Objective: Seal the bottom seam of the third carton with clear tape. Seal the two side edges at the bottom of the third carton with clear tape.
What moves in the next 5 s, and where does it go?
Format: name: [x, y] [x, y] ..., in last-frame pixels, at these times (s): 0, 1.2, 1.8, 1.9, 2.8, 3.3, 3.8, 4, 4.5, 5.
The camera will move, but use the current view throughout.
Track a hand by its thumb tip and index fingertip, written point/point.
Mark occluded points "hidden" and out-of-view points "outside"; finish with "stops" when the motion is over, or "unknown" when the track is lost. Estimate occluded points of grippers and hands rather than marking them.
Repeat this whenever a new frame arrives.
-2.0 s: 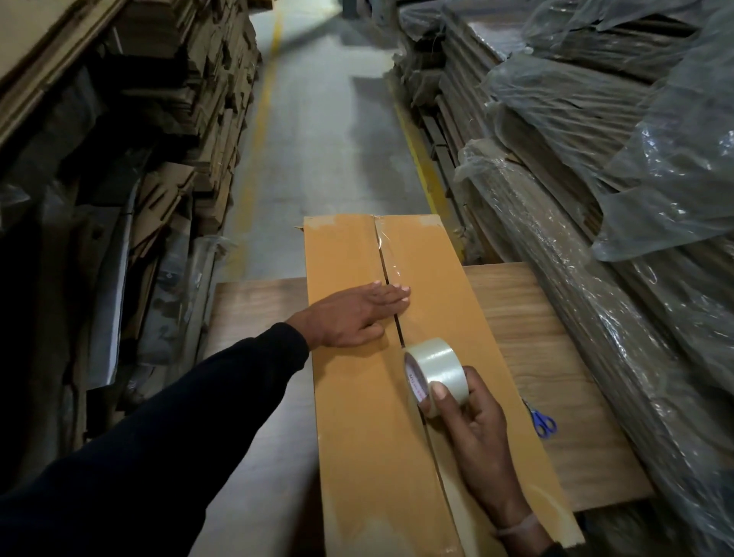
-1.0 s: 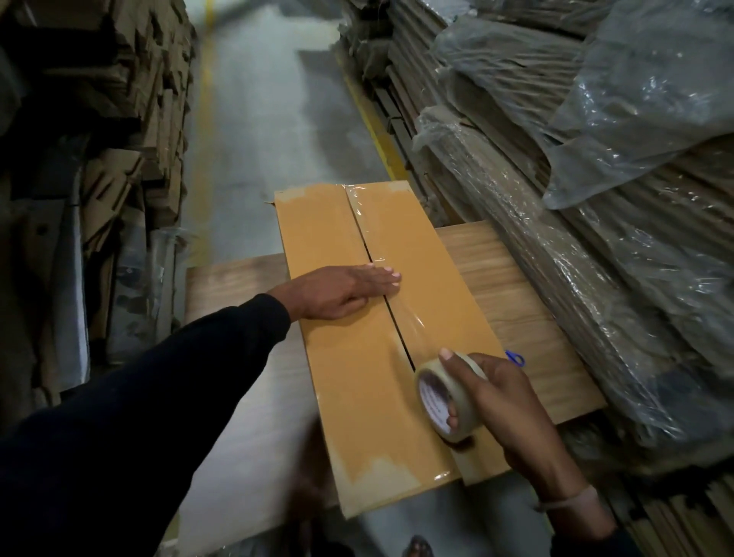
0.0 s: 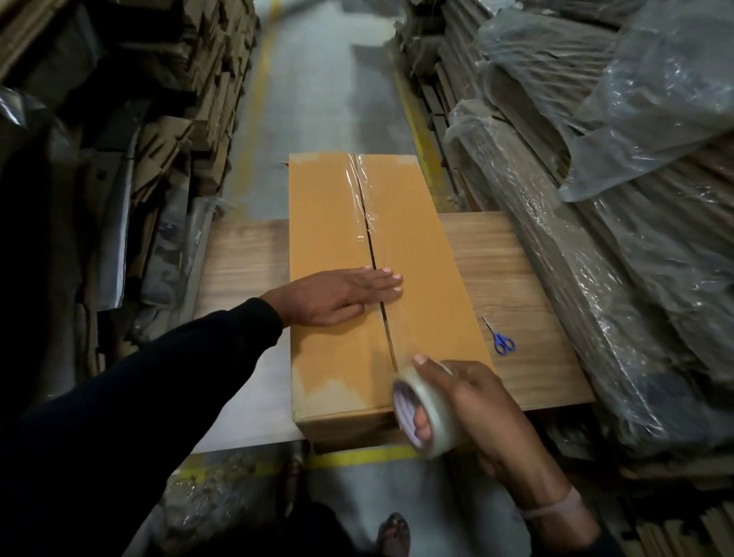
brown cardboard carton: [376, 270] [376, 276] [368, 260] [366, 252] [358, 222] [359, 237] stops
roll of clear tape: [425, 412] [404, 460] [386, 407] [383, 392] [367, 348] [373, 352] [376, 357] [377, 358] [377, 356] [377, 363]
left hand: [369, 303]/[401, 285] [388, 367]/[415, 327] [379, 370]/[400, 308] [378, 354]/[398, 295] [372, 302]/[392, 263] [375, 299]/[386, 258] [385, 339]/[366, 320] [378, 341]/[372, 338] [376, 338]/[375, 334] [384, 336]/[380, 332]
right hand: [415, 355]/[412, 401] [416, 406]/[396, 442] [391, 355]/[377, 394] [387, 341]/[376, 379] [382, 310]/[365, 319] [368, 330]/[361, 340] [371, 369]/[365, 353] [398, 366]/[396, 357] [505, 349]/[503, 339] [491, 347]/[484, 335]

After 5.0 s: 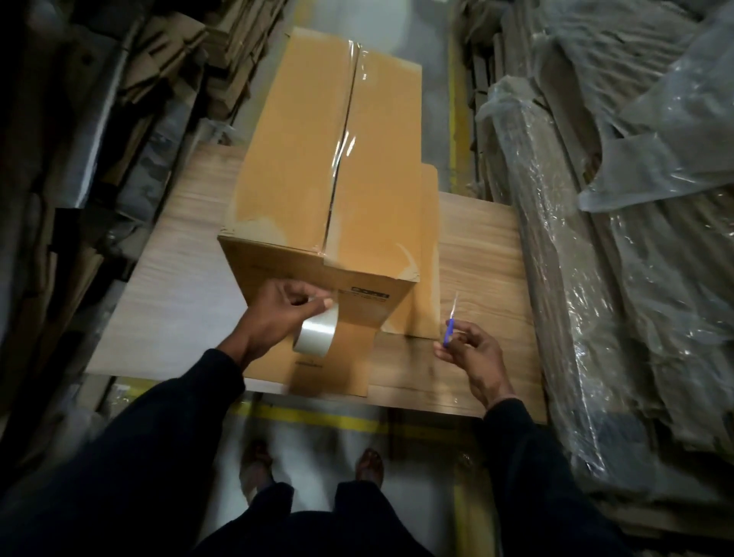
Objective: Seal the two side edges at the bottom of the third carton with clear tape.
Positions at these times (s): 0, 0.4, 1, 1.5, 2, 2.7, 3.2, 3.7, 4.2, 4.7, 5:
brown cardboard carton: [333, 189] [333, 189] [333, 189] [333, 189] [333, 189] [334, 190] [337, 188] [330, 175] [327, 171] stops
roll of clear tape: [317, 328] [313, 332] [310, 337] [264, 353] [236, 216] [271, 184] [276, 187] [289, 188] [293, 189] [300, 192] [297, 193]
blue-handled scissors: [450, 326] [387, 340] [323, 312] [330, 340] [310, 358] [260, 357] [260, 357] [260, 357] [399, 341] [454, 334] [450, 352]
left hand: [330, 302]/[329, 296] [323, 313]/[325, 306] [320, 309]/[327, 306] [284, 326]/[286, 329] [210, 170]/[225, 171] [252, 149]/[259, 148] [256, 151]/[261, 151] [268, 152]/[272, 153] [274, 153]/[278, 153] [282, 154]/[292, 155] [280, 155]/[291, 156]
right hand: [449, 343]/[447, 328] [391, 357]/[396, 334] [342, 326]/[348, 310] [351, 351]/[347, 342] [326, 364]/[325, 361] [316, 259]/[356, 250] [323, 285]/[351, 233] [335, 335]/[355, 276] [334, 363]/[343, 322] [424, 342]/[458, 338] [426, 203]/[443, 181]

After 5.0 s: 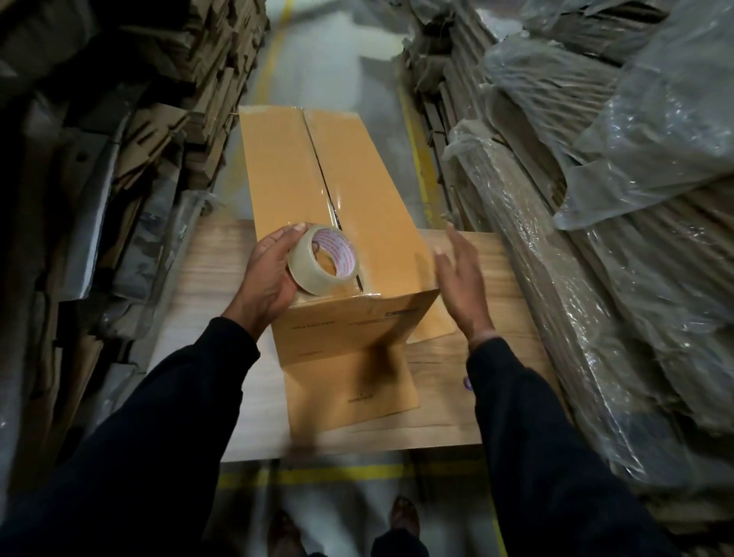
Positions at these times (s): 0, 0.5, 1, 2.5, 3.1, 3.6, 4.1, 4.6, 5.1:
brown cardboard carton: [338, 230] [348, 251] [353, 263] stops
roll of clear tape: [322, 260] [303, 278] [318, 312] [376, 332] [394, 335] [447, 345] [484, 365] [498, 367] [494, 375]
left hand: [304, 229]/[313, 228] [286, 240]/[299, 242] [294, 282]/[292, 282] [216, 290]/[218, 286] [247, 296]/[245, 304] stops
right hand: [437, 250]/[447, 228] [393, 300]/[410, 270] [323, 348]/[322, 321] [327, 307]/[361, 297] [377, 313]/[399, 332] [430, 324]/[451, 342] [460, 345]/[482, 368] [452, 340]/[501, 354] [442, 343]/[485, 355]

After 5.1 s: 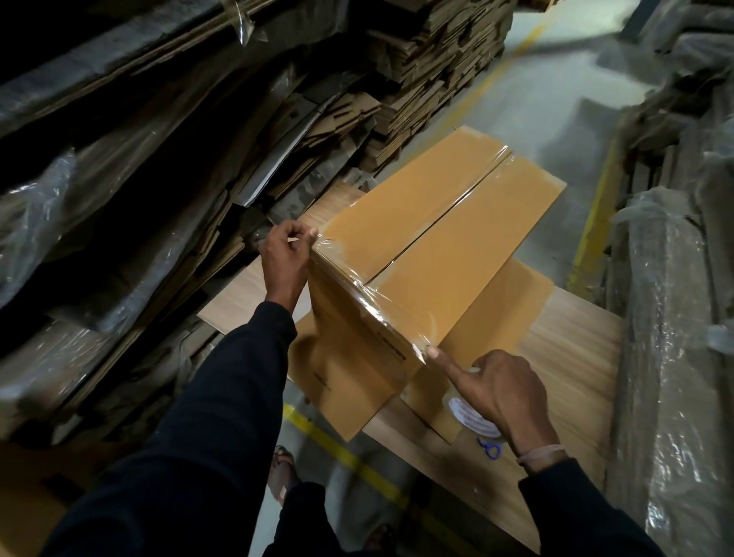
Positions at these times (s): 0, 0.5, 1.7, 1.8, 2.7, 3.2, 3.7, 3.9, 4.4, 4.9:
brown cardboard carton: [422, 255] [422, 255] [422, 255] [422, 255] [432, 252] [435, 250] [434, 249] [429, 246] [406, 242] [409, 250]
roll of clear tape: [474, 408] [464, 401] [445, 395] [444, 398] [438, 387] [433, 381] [428, 390] [415, 400] [353, 390] [367, 387]
left hand: [312, 229]/[308, 236] [304, 243]/[318, 236] [369, 289]/[385, 246] [368, 291]/[386, 249] [409, 334]/[438, 295] [423, 361]/[461, 323] [421, 357]/[451, 327] [398, 351]/[431, 323] [345, 325]/[388, 305] [356, 362]/[333, 334]
right hand: [436, 345]/[481, 389] [433, 347]/[474, 388] [426, 349]/[466, 392] [426, 350]/[464, 393] [427, 351]/[450, 387] [430, 347]/[447, 384] [426, 347]/[440, 389] [402, 340]/[419, 389] [367, 356]/[361, 387] [381, 376]/[365, 382]

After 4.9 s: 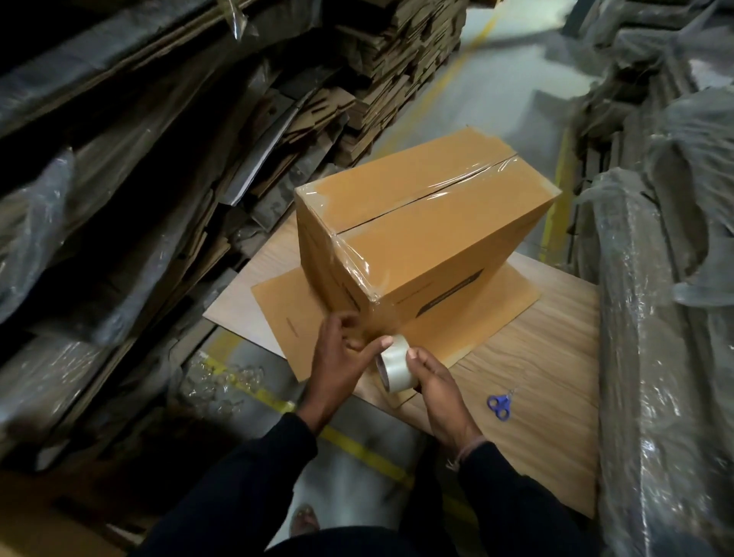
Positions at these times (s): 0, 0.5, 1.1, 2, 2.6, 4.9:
roll of clear tape: [396, 363] [405, 363] [404, 367] [403, 376] [395, 387] [384, 219]
blue-handled scissors: [501, 403] [498, 401] [495, 400] [434, 329] [409, 327] [517, 389]
left hand: [388, 339]/[359, 317] [402, 349]/[399, 343] [399, 349]/[397, 345] [401, 339]/[407, 347] [400, 347]/[403, 360] [363, 191]/[372, 197]
right hand: [409, 351]/[393, 359] [486, 393]/[484, 384] [484, 406]/[502, 410] [438, 341]/[431, 327] [420, 340]/[415, 330] [372, 290]/[404, 257]

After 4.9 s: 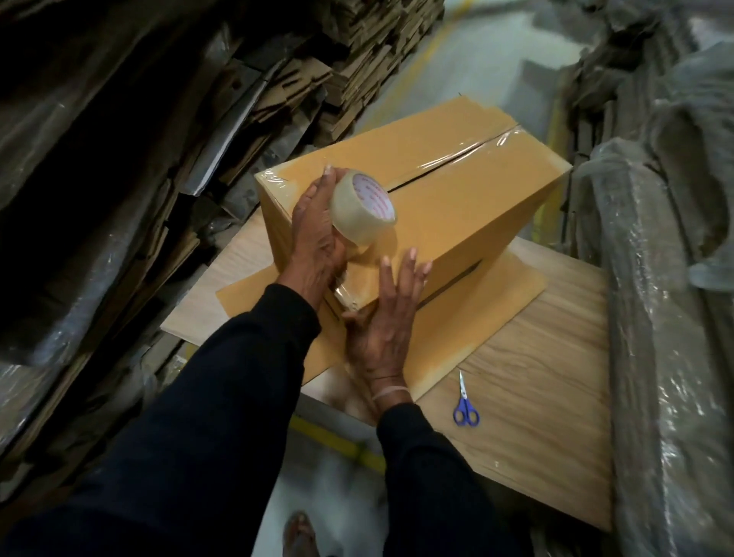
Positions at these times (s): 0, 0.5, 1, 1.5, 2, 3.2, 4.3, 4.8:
brown cardboard carton: [407, 218] [411, 221] [414, 218] [377, 250] [361, 268] [462, 86] stops
roll of clear tape: [362, 207] [369, 212] [399, 234] [399, 245] [391, 237] [460, 139] [475, 146] [483, 136]
left hand: [335, 172]/[347, 180] [343, 177]/[354, 182] [370, 200]/[380, 203] [403, 190]/[409, 199] [380, 187]/[391, 197] [441, 119]/[434, 128] [388, 137]/[386, 137] [417, 112]/[405, 127]
right hand: [349, 298]/[389, 254] [455, 425]/[480, 398] [462, 224]/[496, 216] [433, 259]/[469, 236] [445, 248]/[470, 220] [468, 112]/[466, 128] [453, 113]/[473, 141] [488, 116]/[490, 142]

